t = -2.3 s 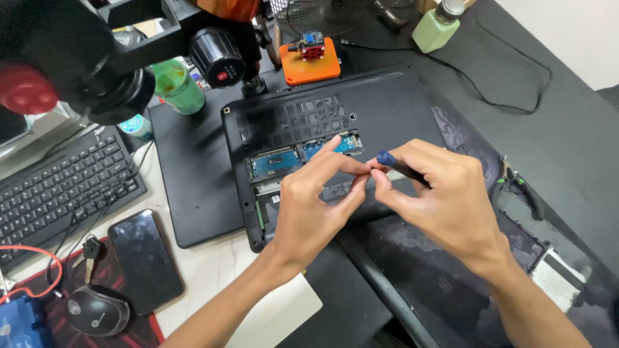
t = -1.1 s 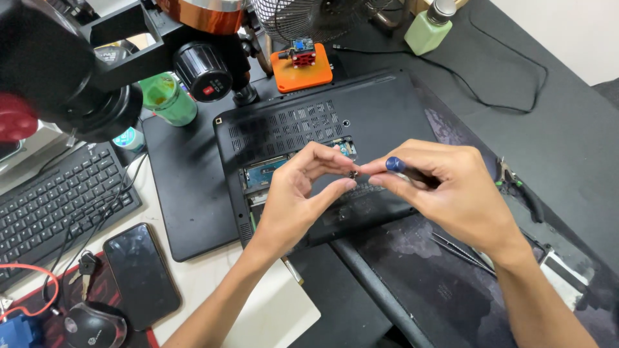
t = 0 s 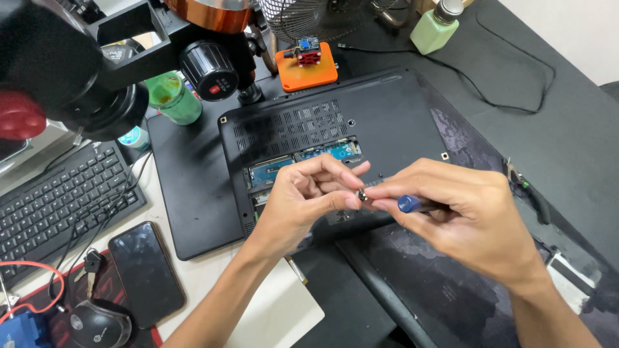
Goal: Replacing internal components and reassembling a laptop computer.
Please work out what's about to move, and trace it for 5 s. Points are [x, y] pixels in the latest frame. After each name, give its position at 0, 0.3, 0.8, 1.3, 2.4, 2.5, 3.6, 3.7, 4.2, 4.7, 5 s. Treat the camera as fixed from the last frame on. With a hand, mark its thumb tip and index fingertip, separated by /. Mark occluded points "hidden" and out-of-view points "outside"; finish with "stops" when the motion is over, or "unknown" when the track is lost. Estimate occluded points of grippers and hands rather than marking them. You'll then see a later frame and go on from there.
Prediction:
black screwdriver with blue cap: [430, 206] [436, 208] [431, 203] [432, 202] [438, 189] [438, 189] [416, 179] [416, 180] [392, 179] [395, 171] [405, 172]
small clump of screws: [362, 195] [365, 197] [362, 196] [366, 196] [386, 212] [386, 214] [367, 181] [368, 184] [365, 190] [373, 186] [371, 185]
left hand: [357, 201]/[355, 187] [358, 202]/[361, 190] [354, 199]/[356, 187] [358, 203]/[355, 193] [364, 213]/[370, 204] [364, 217]/[371, 205] [359, 188]/[358, 185] [358, 186]/[361, 185] [360, 189]/[355, 190] [361, 188]/[355, 187] [362, 181]/[355, 177]
right hand: [390, 209]/[377, 189] [392, 207]/[381, 188] [386, 205]/[381, 183] [388, 200]/[382, 181] [400, 206]/[393, 208] [398, 211]/[393, 208] [374, 192]/[379, 183] [377, 191]/[379, 185] [365, 192]/[376, 180] [376, 187]/[390, 177] [381, 185]/[391, 175]

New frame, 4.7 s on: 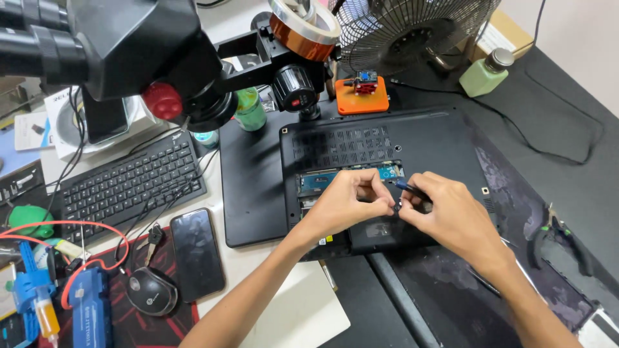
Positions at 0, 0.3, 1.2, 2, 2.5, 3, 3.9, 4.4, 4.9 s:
black screwdriver with blue cap: [420, 193] [430, 196] [496, 163] [397, 68] [378, 58] [363, 60] [370, 62] [423, 110] [403, 153]
small clump of screws: [398, 206] [396, 205] hidden [363, 192] [363, 192] [363, 192] [363, 192] [358, 191] [369, 185]
left hand: [387, 205]/[381, 204] [388, 199]/[382, 195] [387, 184]/[389, 177] [345, 142]/[337, 115] [353, 137]/[346, 115] [354, 139]/[347, 118] [355, 136]/[348, 115] [353, 186]/[354, 181] [358, 192]/[358, 181]
right hand: [401, 206]/[414, 199] [405, 205]/[416, 197] [524, 159]/[549, 144] [414, 64]/[454, 34] [386, 52]/[435, 6] [358, 43]/[377, 22] [376, 42]/[392, 12] [421, 123]/[426, 90] [404, 161]/[395, 133]

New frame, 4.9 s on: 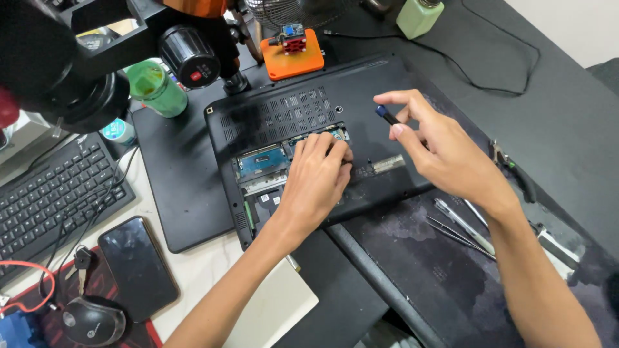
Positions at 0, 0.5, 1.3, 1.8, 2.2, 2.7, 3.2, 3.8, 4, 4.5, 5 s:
black screwdriver with blue cap: [394, 121] [436, 152] [436, 155] [447, 142] [445, 145] [455, 167] [480, 131] [495, 97] [491, 105] [501, 104] [525, 122]
small clump of screws: [358, 161] [373, 150] [388, 159] [383, 159] hidden hidden hidden hidden hidden hidden hidden
left hand: [346, 169]/[345, 157] [370, 159]/[366, 137] [375, 172]/[383, 150] [372, 164]/[370, 152] [366, 168]/[368, 156] [388, 169]/[402, 175] [380, 169]/[377, 165] [365, 176]/[359, 171] [365, 176]/[359, 171] [367, 173]/[361, 170] [376, 157]/[379, 157]
right hand: [395, 131]/[383, 99] [393, 163]/[396, 141] [395, 160]/[392, 147] [400, 151]/[405, 139] [405, 156]/[410, 145] [418, 173]/[409, 154] [476, 126]/[482, 102] [508, 85]/[534, 55] [506, 92]/[527, 66] [515, 92]/[546, 74] [565, 117]/[603, 93]

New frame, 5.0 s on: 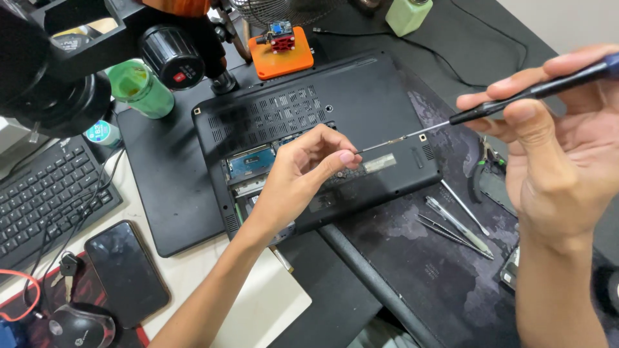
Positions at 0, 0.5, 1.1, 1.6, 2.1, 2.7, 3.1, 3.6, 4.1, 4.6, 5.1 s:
black screwdriver with blue cap: [484, 110] [497, 123] [481, 89] [473, 99] [463, 102] [462, 106] [456, 98] [458, 98] [460, 100] [463, 100] [449, 96]
left hand: [348, 154]/[352, 153] [365, 165]/[364, 167] [355, 185]/[353, 155] [357, 186]/[356, 159] [351, 179]/[355, 164] [353, 176]/[353, 168] [348, 180]/[350, 169] [339, 176]/[347, 169] [338, 171]/[346, 169] stops
right hand: [519, 104]/[550, 80] [521, 115]/[559, 95] [500, 83]/[559, 60] [494, 83]/[548, 63] [488, 74]/[523, 65] [475, 88]/[525, 76] [480, 78]/[514, 64] [487, 83]/[521, 65] [483, 86]/[523, 68] [484, 80]/[526, 63] [458, 85]/[507, 52]

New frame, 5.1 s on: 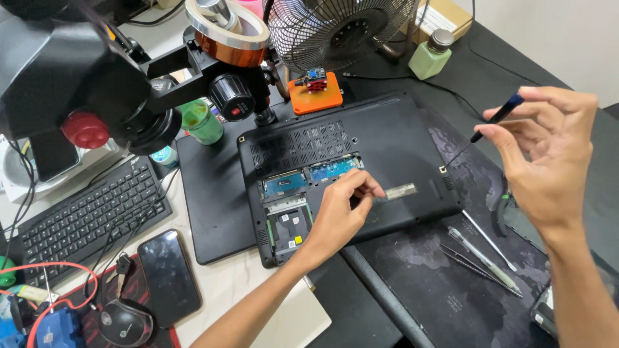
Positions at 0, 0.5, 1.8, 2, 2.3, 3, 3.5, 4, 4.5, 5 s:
black screwdriver with blue cap: [480, 134] [460, 160] [409, 132] [310, 106] [251, 92] [238, 94] [229, 95] [236, 92] [295, 92] [452, 170]
black and green handled cutting pliers: [508, 194] [508, 194] [508, 194] [508, 194] [508, 194] [508, 194] [508, 194] [508, 194] [508, 194] [529, 191]
left hand: [368, 196]/[377, 194] [376, 183]/[378, 179] [350, 167]/[350, 148] [299, 158]/[288, 134] [297, 164]/[287, 141] [298, 163]/[288, 141] [300, 164]/[292, 143] [301, 163]/[292, 140] [297, 160]/[287, 138] [324, 169]/[317, 144]
right hand: [488, 126]/[534, 100] [492, 160]/[555, 124] [451, 115]/[510, 77] [373, 81]/[397, 49] [315, 69]/[325, 40] [291, 69]/[309, 49] [291, 65]/[307, 58] [298, 63]/[307, 51] [358, 72]/[380, 39] [446, 149]/[454, 126]

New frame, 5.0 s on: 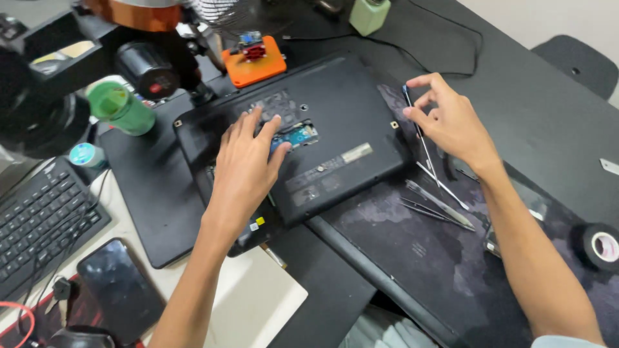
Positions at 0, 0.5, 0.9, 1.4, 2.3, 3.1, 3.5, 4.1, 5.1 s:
black screwdriver with blue cap: [420, 132] [435, 139] stops
black L-shaped laptop cover panel: [513, 189] [513, 189] [501, 166] [485, 168] [395, 161] [297, 149] [297, 154] [287, 160] [290, 163]
black and green handled cutting pliers: [484, 153] [526, 137] [472, 133] stops
left hand: [287, 146]/[275, 118] [464, 217]/[472, 186] [457, 187]/[484, 168] [457, 159]/[461, 125] [376, 198]/[387, 174] [297, 243]/[257, 209] [306, 239]/[256, 188] [295, 233]/[286, 206] [286, 229]/[289, 215]
right hand: [408, 111]/[414, 87] [495, 140]/[500, 128] [509, 192]/[532, 153] [501, 193]/[505, 151] [486, 193]/[510, 151] [294, 159]/[296, 102] [296, 186]/[285, 113] [287, 202]/[265, 132] [290, 203]/[282, 134]

